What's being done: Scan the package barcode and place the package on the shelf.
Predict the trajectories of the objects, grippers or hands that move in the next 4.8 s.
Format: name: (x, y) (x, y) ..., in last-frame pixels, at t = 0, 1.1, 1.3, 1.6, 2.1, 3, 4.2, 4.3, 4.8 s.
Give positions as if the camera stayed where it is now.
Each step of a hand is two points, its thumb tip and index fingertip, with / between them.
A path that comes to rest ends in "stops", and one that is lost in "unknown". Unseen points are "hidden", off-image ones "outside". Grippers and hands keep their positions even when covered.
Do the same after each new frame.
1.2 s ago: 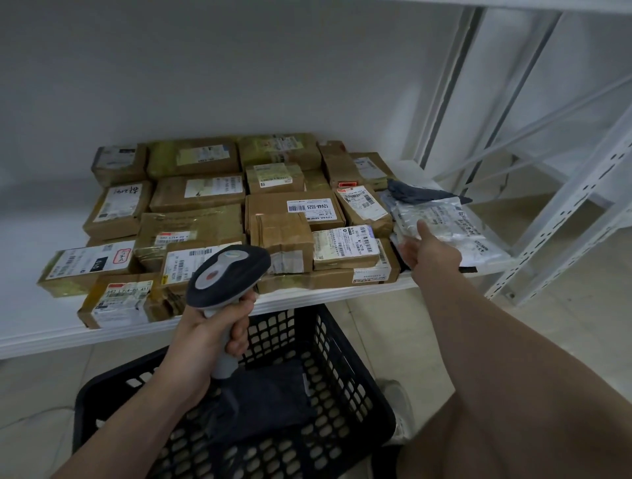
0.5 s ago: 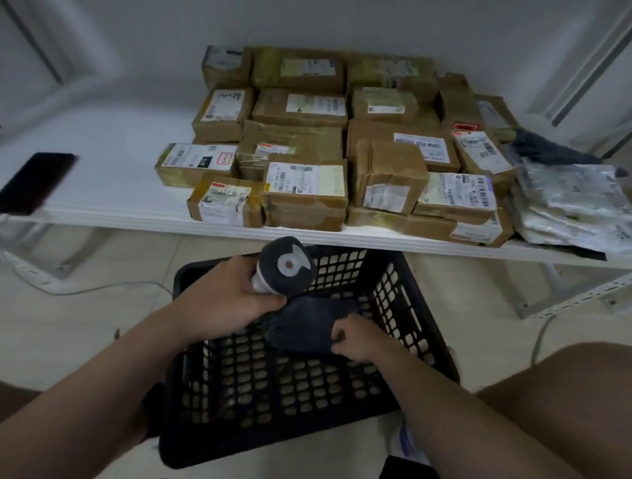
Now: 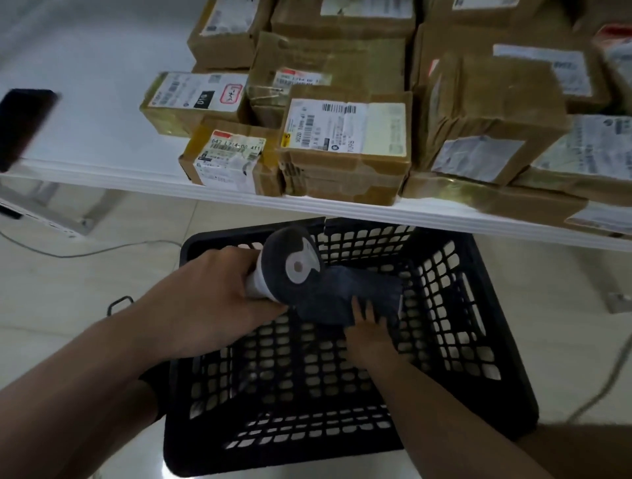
gray and black barcode scanner: (284, 269) (210, 215) (181, 214) (219, 180) (273, 191) (276, 197) (277, 197) (275, 204) (311, 241)
dark gray plastic mailer with white labels: (346, 295) (382, 423) (452, 196) (483, 39) (493, 81) (492, 90) (502, 92) (539, 81) (584, 38)
left hand: (289, 297)/(273, 294) (268, 291)/(264, 281) (251, 331)/(293, 273) (309, 252)/(308, 243) (342, 253)/(332, 262) (357, 278)/(340, 271) (350, 269)/(338, 265) (352, 276)/(338, 278) (379, 338)/(355, 309)
right hand: (347, 345)/(345, 308) (399, 268)/(388, 234) (438, 194)/(432, 147) (423, 149)/(435, 93) (439, 152)/(449, 101) (445, 157)/(454, 106) (481, 119)/(497, 79) (533, 82)/(544, 62) (595, 51)/(608, 34)

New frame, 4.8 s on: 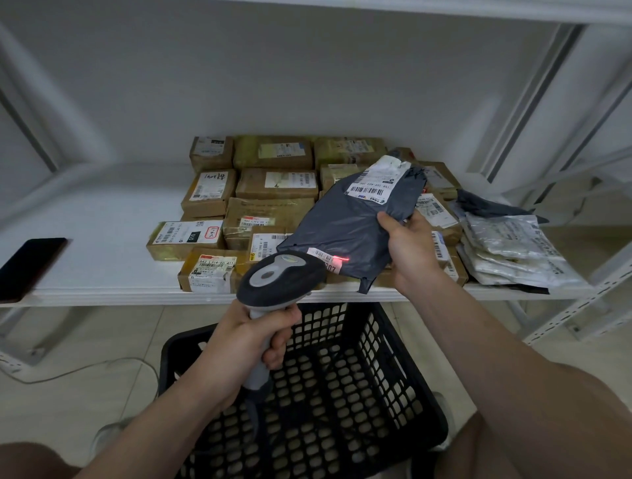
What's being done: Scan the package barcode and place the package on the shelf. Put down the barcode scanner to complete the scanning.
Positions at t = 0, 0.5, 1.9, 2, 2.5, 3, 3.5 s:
gray and black barcode scanner: (276, 290) (281, 293) (337, 281) (336, 281) (323, 279) (292, 277) (166, 235)
dark gray plastic mailer with white labels: (355, 219) (355, 219) (534, 219) (531, 218) (527, 223) (507, 219) (507, 219)
left hand: (302, 315)/(297, 321) (304, 316)/(293, 328) (364, 302)/(358, 300) (358, 300)/(356, 300) (340, 297)/(343, 299) (319, 297)/(313, 301) (182, 247)/(173, 238)
right hand: (378, 214)/(384, 206) (380, 212)/(386, 203) (539, 227)/(560, 226) (535, 225)/(555, 225) (524, 222)/(538, 242) (490, 202)/(500, 209) (223, 253)/(233, 242)

